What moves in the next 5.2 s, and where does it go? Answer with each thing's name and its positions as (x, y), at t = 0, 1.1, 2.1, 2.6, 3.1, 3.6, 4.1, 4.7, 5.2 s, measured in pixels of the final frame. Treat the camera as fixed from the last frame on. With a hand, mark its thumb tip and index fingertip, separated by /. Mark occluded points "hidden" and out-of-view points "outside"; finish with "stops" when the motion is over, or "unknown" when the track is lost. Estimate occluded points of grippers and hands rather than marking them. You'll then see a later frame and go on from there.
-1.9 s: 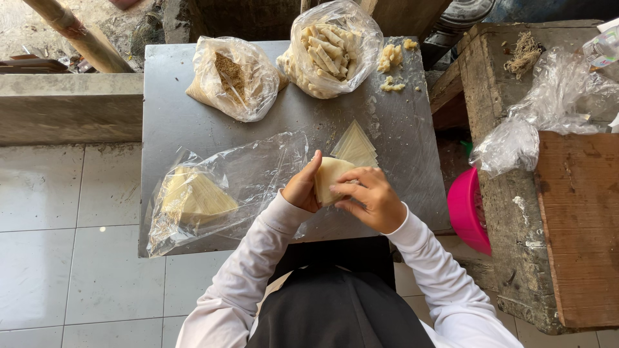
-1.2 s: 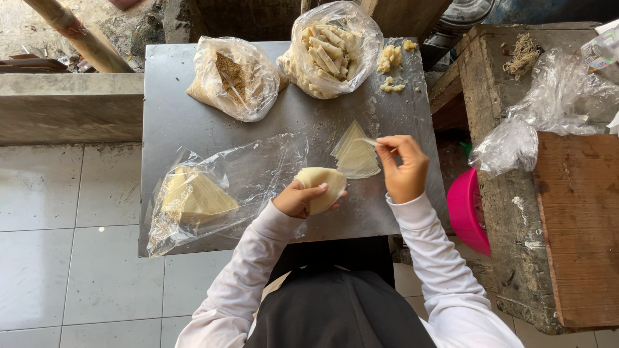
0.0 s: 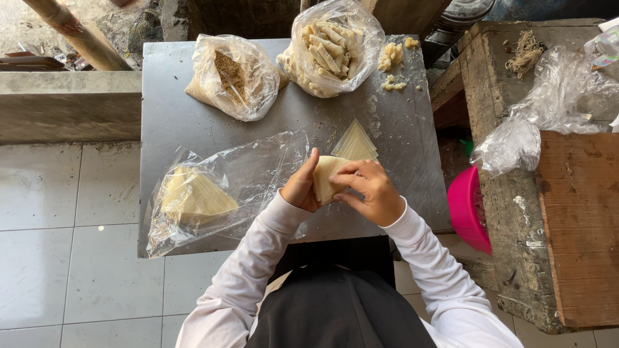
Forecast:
small stack of triangular pastry wrappers: (328, 177) (331, 179) (299, 164) (306, 167) (315, 175) (319, 176) (295, 170) (296, 171) (301, 173)
thin triangular pastry wrapper: hidden (374, 137) (357, 163) (358, 162) (358, 162) (358, 162) (358, 162) hidden hidden
thin triangular pastry wrapper: hidden hidden hidden hidden hidden (339, 186) (391, 143) (360, 170) (355, 169)
left hand: (313, 148)/(349, 162) (322, 170)/(339, 167) (310, 174)/(307, 157) (313, 174)/(313, 156) (323, 189)/(329, 165) (332, 191)/(333, 167) (304, 184)/(302, 158) (306, 186)/(303, 159) (309, 187)/(308, 160)
right hand: (338, 196)/(336, 177) (392, 138)/(392, 135) (359, 176)/(355, 169) (348, 183)/(352, 165) (342, 191)/(337, 178) (346, 193)/(350, 188) (384, 154)/(383, 151) (366, 173)/(365, 168) (361, 173)/(359, 166)

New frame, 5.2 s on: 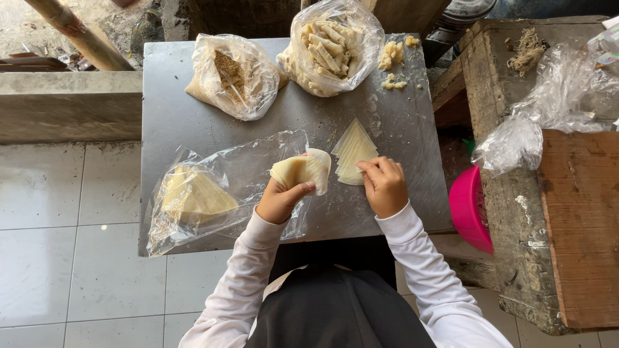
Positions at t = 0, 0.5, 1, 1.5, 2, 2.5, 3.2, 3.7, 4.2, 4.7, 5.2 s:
small stack of triangular pastry wrappers: (302, 171) (302, 172) (309, 174) (315, 182) (312, 181) (327, 181) (339, 194) (317, 178) (324, 181) (344, 185) (341, 199)
thin triangular pastry wrapper: hidden hidden hidden (391, 158) (358, 176) (361, 185) hidden hidden hidden hidden hidden
left hand: (310, 185)/(309, 158) (312, 186)/(310, 159) (317, 186)/(319, 162) (320, 182)/(331, 167) (316, 180)/(327, 164) (307, 154)/(342, 165) (346, 194)/(359, 185) (311, 168)/(329, 161) (317, 168)/(335, 161) (330, 162)/(365, 178) (359, 226)/(367, 200)
right hand: (362, 171)/(360, 165) (353, 181)/(350, 174) (340, 197)/(355, 168) (408, 156)/(405, 154) (362, 191)/(357, 186) (360, 203)/(364, 174) (367, 186)/(364, 182) (366, 194)/(360, 187) (355, 202)/(351, 193) (347, 206)/(346, 197) (354, 225)/(353, 221)

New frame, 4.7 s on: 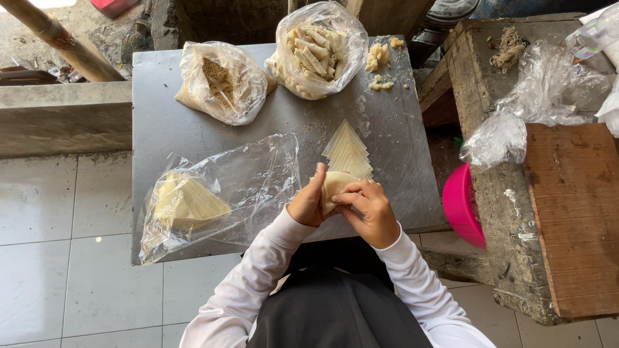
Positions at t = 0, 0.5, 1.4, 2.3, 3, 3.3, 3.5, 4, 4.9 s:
small stack of triangular pastry wrappers: (335, 187) (333, 201) (330, 197) (256, 185) (251, 189) stops
thin triangular pastry wrapper: hidden hidden (378, 177) (357, 189) stops
left hand: (320, 164)/(355, 179) (350, 227)/(358, 201) (331, 201)/(343, 194) (252, 181)/(242, 164) (320, 208)/(314, 180) (338, 201)/(329, 172) (358, 191)/(330, 156) (348, 177)/(328, 150) (349, 178)/(329, 149)
right hand: (338, 207)/(337, 199) (346, 226)/(345, 221) (388, 178)/(384, 174) (357, 191)/(357, 174) (372, 70)/(368, 64) (384, 87)/(370, 80) (384, 133)/(366, 126) (376, 170)/(352, 169) (393, 80)/(373, 75)

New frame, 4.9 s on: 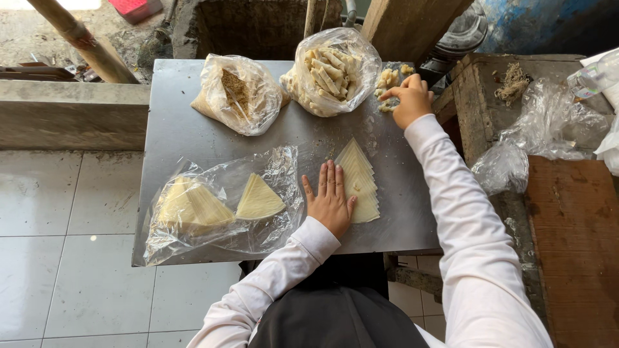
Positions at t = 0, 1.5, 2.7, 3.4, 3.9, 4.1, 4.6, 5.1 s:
right hand: (401, 107)/(382, 100) (376, 140)/(353, 135) (376, 151)/(349, 150) (386, 147)/(358, 140) (381, 141)/(354, 138) (373, 152)/(345, 149) (381, 147)/(354, 143) (294, 140)/(283, 127)

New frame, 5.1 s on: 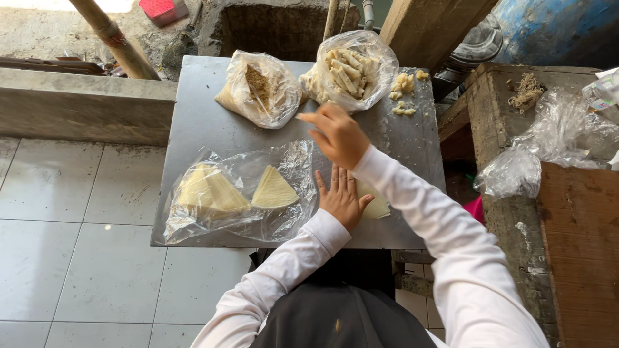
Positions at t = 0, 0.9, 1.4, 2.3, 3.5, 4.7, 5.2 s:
plastic bag of brown filling: (259, 90) (265, 87) (262, 88) (257, 76) (252, 96) stops
clear plastic spoon: (262, 105) hidden hidden (289, 15) (279, 97) (388, 204) (395, 209)
left hand: (372, 194)/(348, 165) (250, 95)/(228, 82) (242, 91)/(233, 76) (239, 80)/(226, 70) (274, 158)/(223, 136) (353, 218)/(350, 196) (346, 216)/(348, 196)
right hand: (312, 130)/(302, 117) (271, 104)/(275, 101) (284, 95)/(292, 93) (284, 42)/(282, 39) (287, 99)/(285, 95) (405, 208)/(400, 204) (420, 215)/(413, 210)

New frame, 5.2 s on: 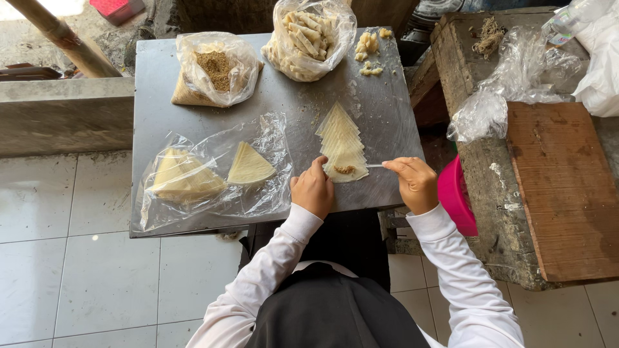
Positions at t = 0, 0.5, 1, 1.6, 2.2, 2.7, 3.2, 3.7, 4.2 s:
clear plastic spoon: (371, 165) (305, 90) (233, 70) stops
left hand: (325, 180)/(324, 159) (330, 176)/(327, 153) (331, 174)/(331, 149) (340, 174)/(344, 152) (342, 177)/(348, 157) (338, 167)/(337, 146) (342, 165)/(336, 152) (340, 165)/(334, 147) (337, 159)/(331, 147)
right hand: (394, 166)/(387, 162) (328, 95)/(330, 88) (262, 57)/(261, 31) (361, 173)/(367, 171) (351, 174)/(354, 165) (348, 169)/(350, 161) (346, 164)/(353, 162) stops

